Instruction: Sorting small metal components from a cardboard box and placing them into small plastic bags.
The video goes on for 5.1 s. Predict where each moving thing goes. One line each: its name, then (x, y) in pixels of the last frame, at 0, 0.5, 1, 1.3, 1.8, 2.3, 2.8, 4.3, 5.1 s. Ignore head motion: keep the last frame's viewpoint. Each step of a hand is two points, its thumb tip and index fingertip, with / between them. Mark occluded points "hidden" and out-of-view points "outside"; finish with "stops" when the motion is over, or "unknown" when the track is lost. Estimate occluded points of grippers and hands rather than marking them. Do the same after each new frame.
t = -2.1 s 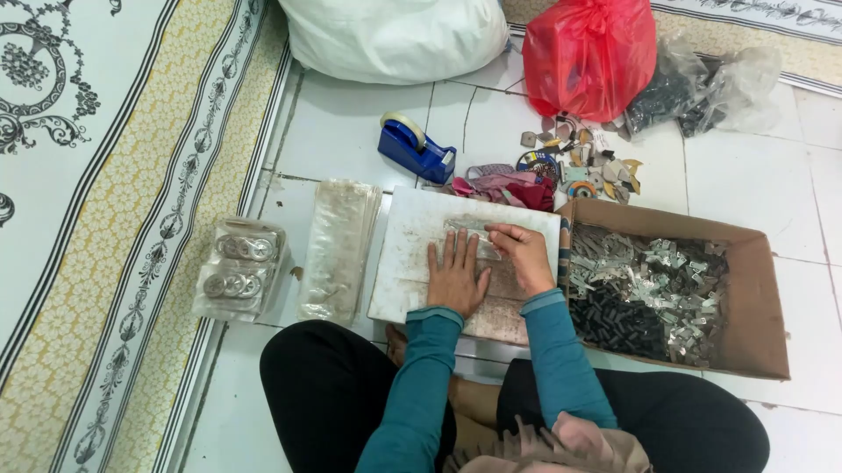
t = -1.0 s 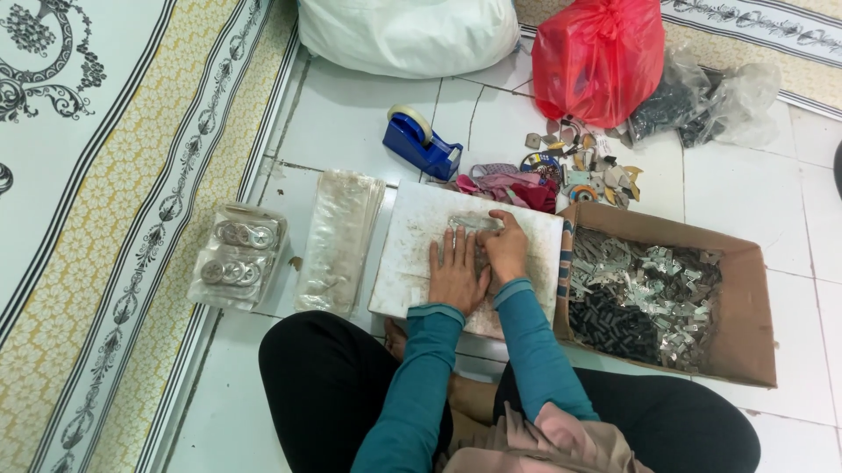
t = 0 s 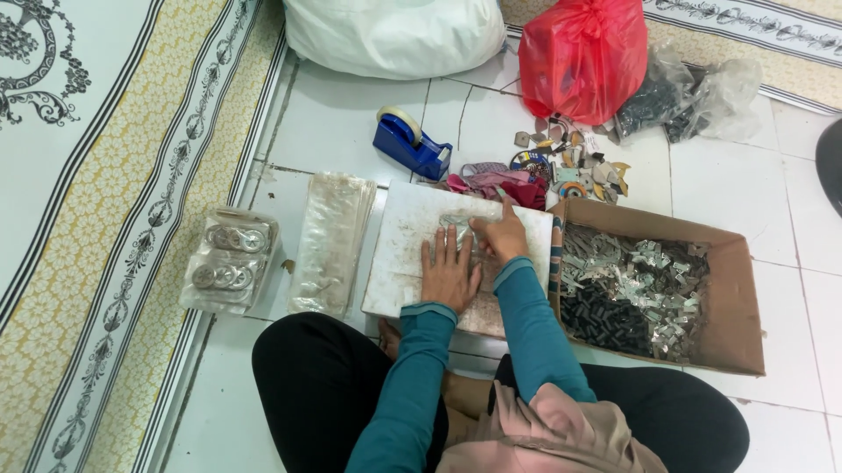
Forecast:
small clear plastic bag of metal parts: (460, 229) (466, 233) (470, 236) (471, 233) (474, 235) (481, 255) (453, 263) (249, 231) (227, 244)
left hand: (480, 265)/(470, 235) (477, 265)/(473, 242) (470, 249)/(462, 243) (470, 251)/(465, 243) (463, 239)/(461, 244) (475, 262)/(465, 256) (425, 252)/(427, 256) (225, 257)/(213, 241) (456, 233)/(459, 214)
right hand: (469, 224)/(501, 203) (497, 218)/(503, 201) (475, 260)/(481, 239) (482, 249)/(481, 246) (482, 251)/(485, 247) (514, 253)/(512, 249) (479, 262)/(488, 242) (278, 268)/(259, 249) (515, 235)/(509, 219)

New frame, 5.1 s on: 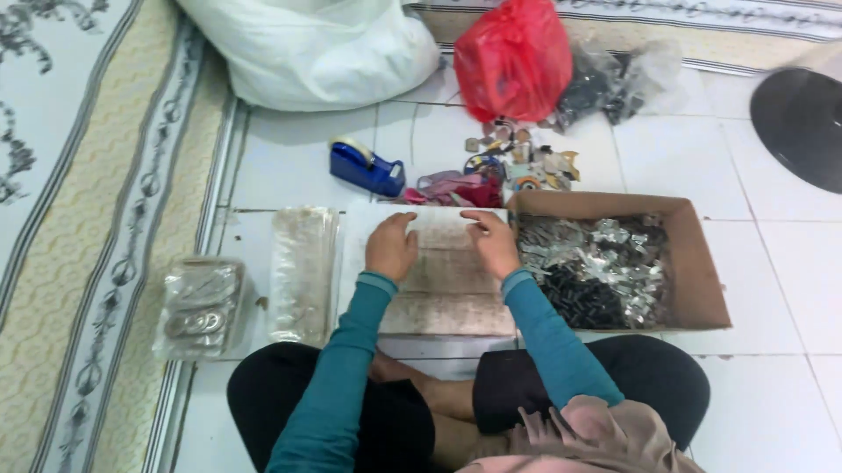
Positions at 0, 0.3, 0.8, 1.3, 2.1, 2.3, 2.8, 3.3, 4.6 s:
flat narrow metal piece: hidden hidden hidden hidden (510, 224) (455, 223) (437, 230) (418, 237) (418, 237)
left hand: (413, 231)/(415, 214) (540, 243)/(545, 232) (537, 260)/(538, 258) (530, 254)/(539, 231) (506, 222)/(503, 222) (449, 219)/(445, 217) (426, 227)/(418, 206) (548, 258)/(550, 256) (544, 224)/(546, 216)
right hand: (470, 228)/(463, 213) (571, 228)/(566, 216) (555, 265)/(554, 247) (549, 257)/(549, 255) (514, 226)/(515, 220) (468, 236)/(464, 215) (485, 211)/(474, 203) (568, 252)/(573, 245) (551, 203)/(556, 194)

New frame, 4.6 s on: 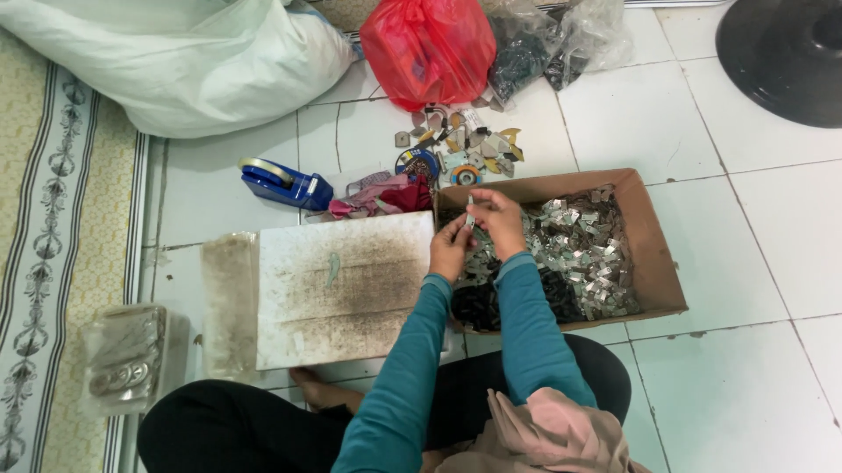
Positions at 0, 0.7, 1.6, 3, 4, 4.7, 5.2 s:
flat narrow metal piece: (470, 213) (353, 266) stops
flat narrow metal piece: hidden hidden hidden (461, 230) (368, 249) (367, 258) (367, 258)
left hand: (468, 227)/(470, 215) (348, 284)/(347, 275) (482, 280)/(483, 263) (462, 238)/(457, 220) (382, 263)/(381, 243) (468, 273)/(464, 260) (432, 240)/(437, 232)
right hand: (465, 207)/(470, 194) (352, 266)/(353, 252) (520, 238)/(513, 239) (461, 227)/(464, 210) (440, 233)/(438, 227) (487, 267)/(483, 267) (440, 235)/(445, 229)

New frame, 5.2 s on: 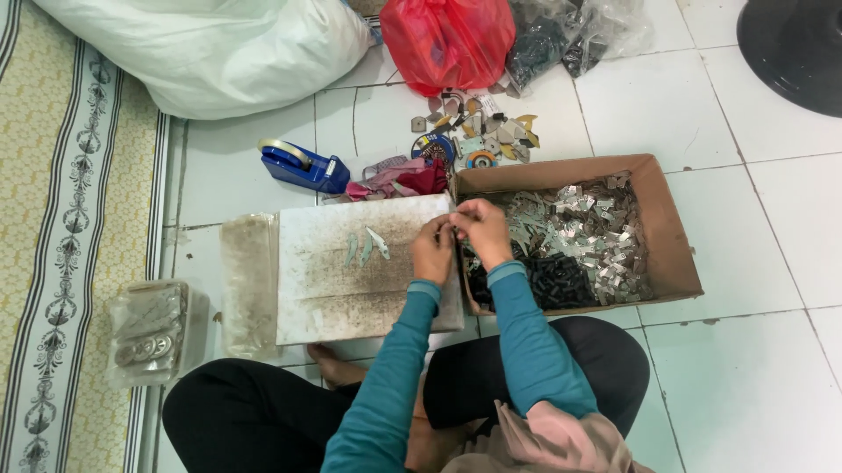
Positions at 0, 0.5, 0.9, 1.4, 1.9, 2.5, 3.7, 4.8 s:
flat narrow metal piece: (451, 221) (387, 246) stops
flat narrow metal piece: hidden hidden hidden hidden hidden (435, 215) (401, 234) (401, 234)
left hand: (442, 223)/(448, 215) (381, 251)/(374, 239) (388, 243)/(384, 230) (478, 259)/(481, 249) (481, 255)/(478, 248) (439, 218)/(436, 198) (478, 234)/(485, 218) (469, 217)/(475, 204)
right hand: (450, 218)/(455, 212) (394, 243)/(395, 237) (409, 230)/(408, 226) (507, 241)/(502, 245) (505, 244)/(502, 254) (445, 230)/(443, 223) (508, 236)/(505, 215) (506, 220)/(510, 216)

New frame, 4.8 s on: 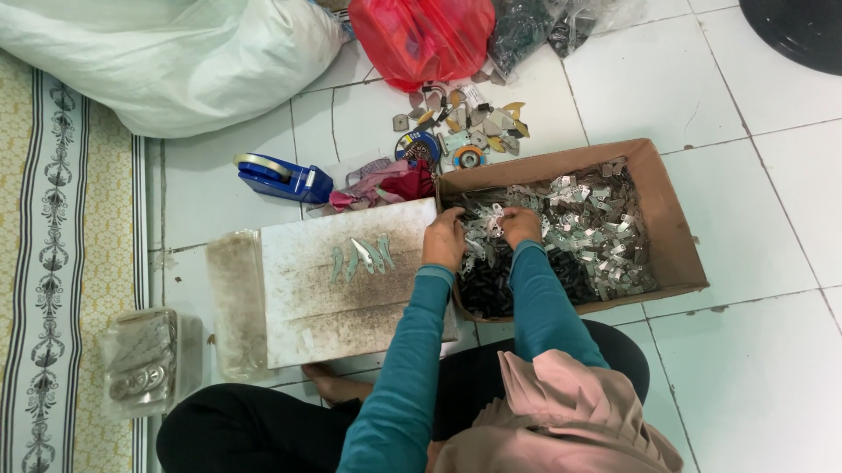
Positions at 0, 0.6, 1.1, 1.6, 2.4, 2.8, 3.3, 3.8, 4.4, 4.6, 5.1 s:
flat narrow metal piece: hidden hidden hidden hidden (415, 225) (349, 288) (349, 285) stops
left hand: (456, 224)/(462, 210) (455, 222)/(462, 211) (455, 223)/(462, 211) (454, 222)/(462, 210) (406, 225)/(405, 220) (336, 279)/(334, 274) (364, 257)/(366, 250) (465, 236)/(472, 218) (461, 228)/(467, 218) (460, 227)/(465, 217) (463, 223)/(462, 212)
right hand: (499, 218)/(503, 213) (496, 216)/(497, 217) (513, 214)/(516, 223) (499, 238)/(504, 232) (419, 235)/(423, 225) (355, 300)/(347, 288) (387, 250)/(380, 239) (491, 236)/(489, 226) (480, 228)/(480, 227) (490, 228)/(487, 235) (493, 216)/(489, 217)

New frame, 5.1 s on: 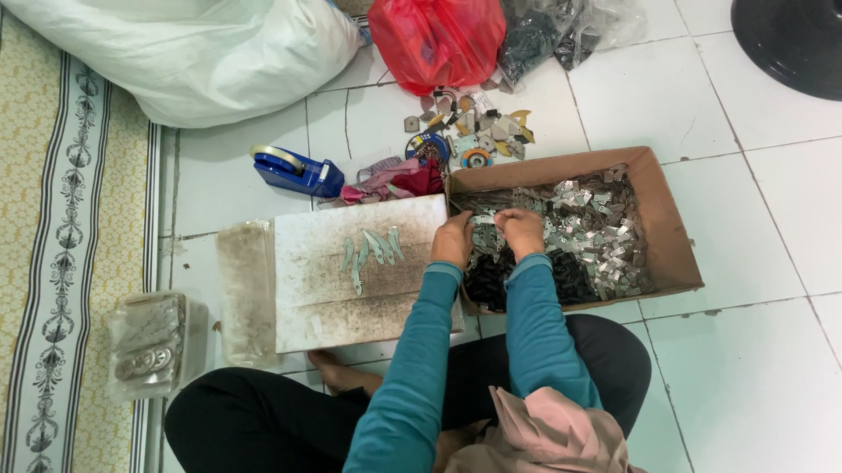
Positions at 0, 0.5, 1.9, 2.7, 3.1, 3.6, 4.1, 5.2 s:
flat narrow metal piece: (483, 219) (469, 219) (371, 271) stops
flat narrow metal piece: hidden hidden hidden hidden (496, 228) (418, 246) (375, 272) (378, 268)
left hand: (470, 222)/(469, 211) (462, 226)/(463, 230) (479, 221)/(488, 212) (469, 228)/(476, 215) (473, 229)/(477, 222) (414, 256)/(411, 257) (377, 282)/(370, 282) (472, 229)/(475, 216)
right hand: (498, 217)/(494, 217) (475, 204)/(483, 206) (496, 190)/(503, 189) (494, 237)/(491, 243) (500, 224)/(495, 226) (422, 238)/(419, 235) (385, 261)/(375, 252) (495, 237)/(494, 218)

